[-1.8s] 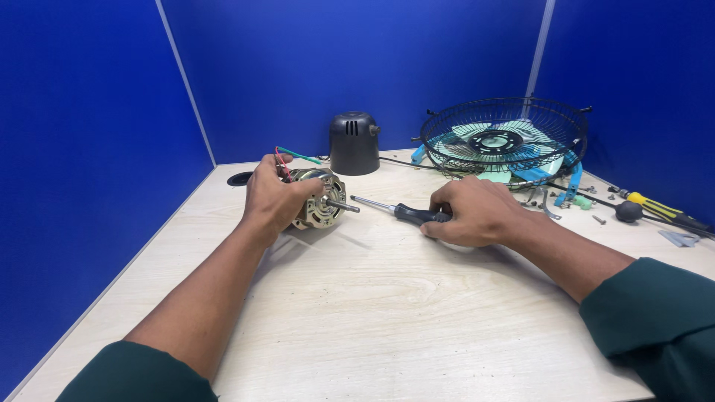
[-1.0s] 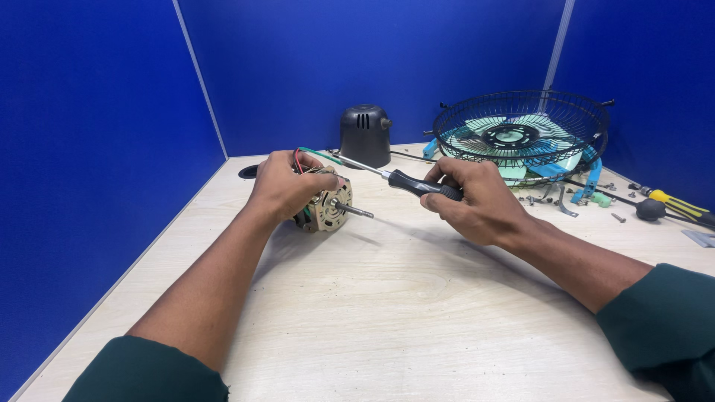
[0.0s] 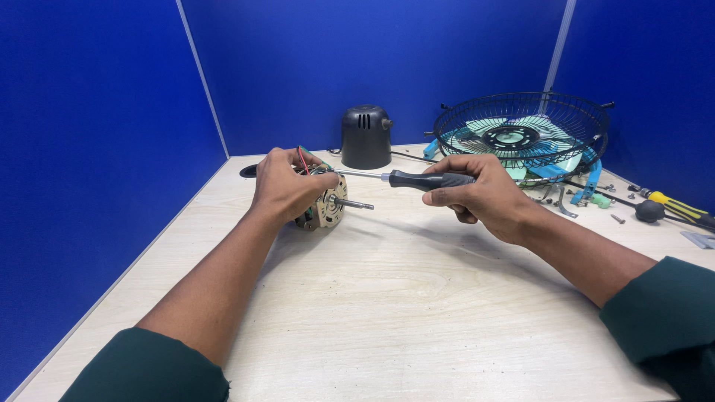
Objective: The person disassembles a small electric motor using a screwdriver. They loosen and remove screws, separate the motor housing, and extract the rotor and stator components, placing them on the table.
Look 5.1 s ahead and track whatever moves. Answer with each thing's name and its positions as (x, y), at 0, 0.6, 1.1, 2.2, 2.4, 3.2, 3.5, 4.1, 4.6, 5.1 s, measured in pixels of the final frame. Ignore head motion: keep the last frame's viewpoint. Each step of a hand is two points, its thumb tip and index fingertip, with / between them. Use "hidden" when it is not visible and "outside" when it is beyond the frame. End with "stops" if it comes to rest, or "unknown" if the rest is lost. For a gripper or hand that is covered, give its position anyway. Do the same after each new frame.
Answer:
right hand: (425, 198)/(422, 186) (426, 204)/(417, 180) (434, 214)/(424, 187) (431, 208)/(421, 192) (425, 210)/(421, 186) (432, 205)/(423, 182) stops

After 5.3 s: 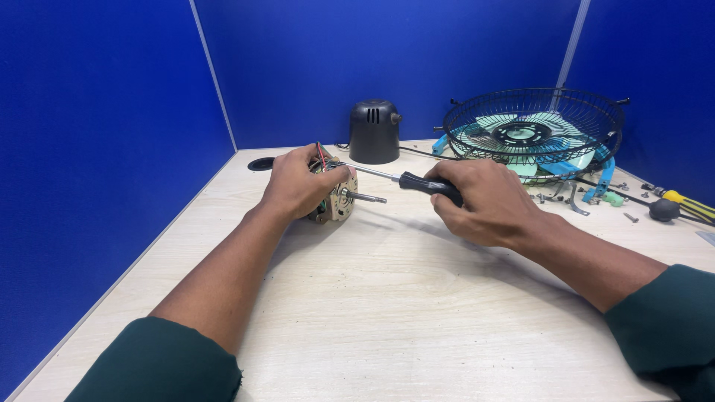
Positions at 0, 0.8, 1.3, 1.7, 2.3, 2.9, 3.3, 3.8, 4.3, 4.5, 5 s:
right hand: (444, 204)/(439, 191) (442, 203)/(437, 185) (444, 200)/(440, 188) (443, 201)/(439, 188) (437, 206)/(436, 183) (438, 204)/(434, 189) (442, 203)/(440, 193) (441, 202)/(438, 190) (440, 202)/(433, 186) (434, 206)/(430, 178) (433, 204)/(437, 188)

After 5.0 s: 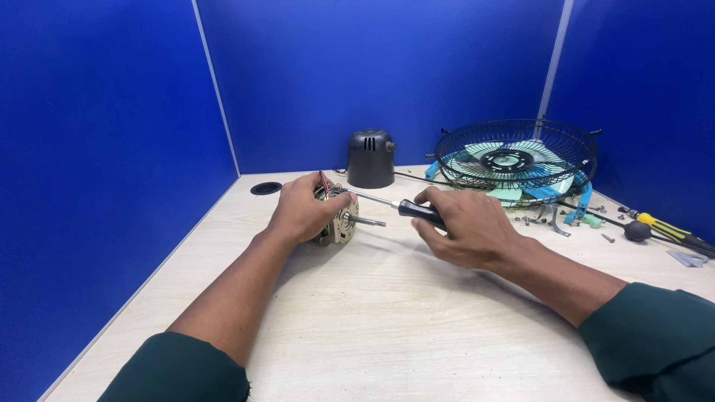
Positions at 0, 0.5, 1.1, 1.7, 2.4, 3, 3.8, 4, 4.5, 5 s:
black-handled screwdriver: (409, 209) (414, 211) (430, 224) stops
stator with copper windings and wires: (323, 231) (322, 234) (323, 231) (323, 226) (314, 218) stops
small metal screw: hidden hidden hidden (350, 186) (353, 197) (350, 177) (349, 179) (368, 178) (469, 191) hidden
left hand: (350, 199)/(332, 192) (350, 199)/(317, 177) (351, 201)/(330, 188) (342, 186)/(337, 194) (321, 186)/(328, 187) (345, 177)/(344, 181) (346, 183)/(345, 180) (340, 184)/(342, 183) stops
right hand: (425, 227)/(428, 212) (433, 225)/(423, 202) (435, 236)/(441, 229) (352, 184)/(351, 192) (360, 197)/(365, 204) (354, 179)/(350, 184) (352, 181)/(353, 192) (370, 179)/(373, 192) (474, 190)/(478, 199) (517, 214)/(523, 211)

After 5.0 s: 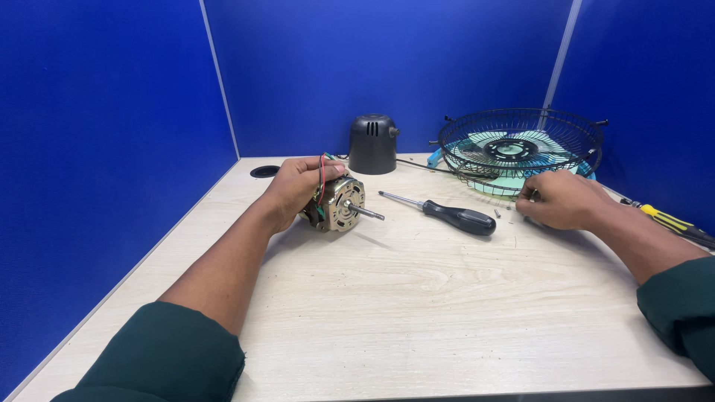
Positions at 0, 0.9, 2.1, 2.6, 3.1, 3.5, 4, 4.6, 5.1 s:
black-handled screwdriver: (439, 211) (439, 211) (472, 208) (493, 200) (511, 203) stops
silver front motor cover: (344, 204) (344, 203) (347, 203) (347, 202) (366, 203) (370, 200) (379, 201) stops
brass rear motor cover: hidden hidden (308, 204) (311, 203) (334, 204) (337, 202) (345, 200) stops
stator with copper windings and wires: (317, 207) (317, 207) (322, 204) (326, 204) (350, 204) (353, 203) (362, 205) stops
rotor with steel shaft: (363, 211) (363, 210) (371, 207) (373, 204) (388, 201) (391, 198) (399, 203) (403, 200) (405, 201)
left hand: (343, 169)/(347, 172) (339, 167)/(344, 178) (327, 178)/(342, 172) (321, 208)/(334, 179) (352, 207)/(340, 180) (357, 214)/(340, 178) (356, 229)/(350, 191) (348, 229)/(349, 191) (345, 229)/(346, 191)
right hand: (521, 205)/(527, 202) (520, 215)/(508, 212) (482, 219)/(485, 204) (509, 211)/(516, 211) (392, 217)/(392, 174) (376, 221)/(371, 172) (379, 223)/(374, 188) (382, 220)/(373, 190) (386, 220)/(376, 190)

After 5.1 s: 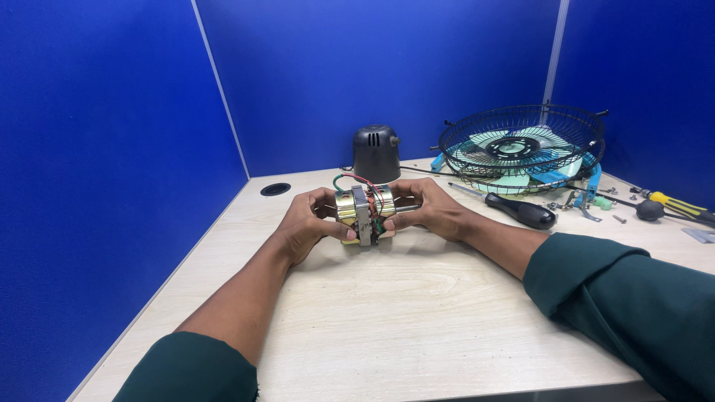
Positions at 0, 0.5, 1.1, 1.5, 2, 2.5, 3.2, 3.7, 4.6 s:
silver front motor cover: (384, 209) (386, 209) (392, 207) (395, 205) (424, 188) (428, 187) (416, 188) (406, 195) (413, 195)
brass rear motor cover: (346, 213) (345, 213) (339, 212) (338, 211) (330, 211) (332, 213) (334, 213) (335, 214) (340, 216)
stator with copper windings and wires: (364, 214) (363, 216) (358, 213) (357, 212) (349, 212) (351, 214) (353, 214) (354, 215) (359, 218)
rotor with steel shaft: (404, 208) (405, 209) (376, 210) (379, 209) (385, 206) (386, 209) (387, 210) (389, 211) (379, 213)
left hand: (348, 239)/(348, 203) (348, 237)/(347, 204) (341, 235)/(341, 200) (340, 233)/(340, 200) (332, 230)/(332, 200) (336, 232)/(336, 202) (337, 232)/(336, 202) (337, 233)/(337, 203) (342, 237)/(344, 204)
right hand: (386, 228)/(376, 199) (387, 231)/(378, 200) (395, 221)/(387, 198) (399, 217)/(390, 194) (430, 200)/(420, 181) (429, 198)/(422, 169) (411, 203)/(430, 170) (423, 215)/(443, 214) (380, 221)/(379, 211)

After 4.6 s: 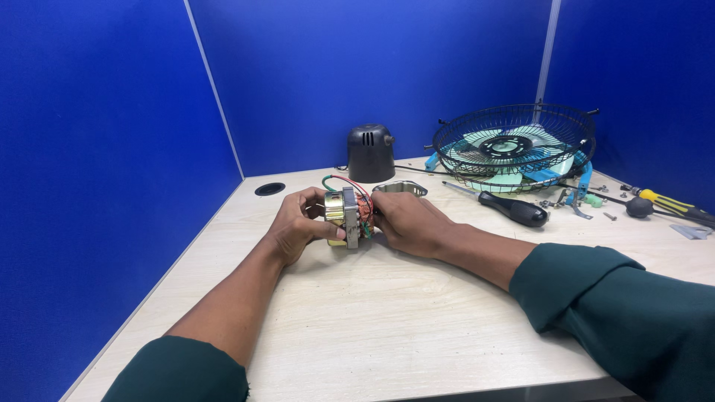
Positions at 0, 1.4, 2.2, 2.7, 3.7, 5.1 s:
brass rear motor cover: (334, 214) (339, 217) (340, 218) (315, 201) (262, 213) (234, 221)
stator with copper windings and wires: (353, 217) (358, 218) (360, 217) (378, 212) (381, 213) (388, 221)
left hand: (336, 236)/(338, 202) (339, 240)/(342, 204) (334, 240)/(347, 201) (312, 218)/(316, 190) (281, 223)/(234, 203) (362, 219)/(372, 203)
right hand: (374, 220)/(373, 210) (352, 246)/(357, 191) (348, 243)/(357, 194) (370, 229)/(368, 199) (371, 231)/(379, 194) (383, 236)/(381, 201)

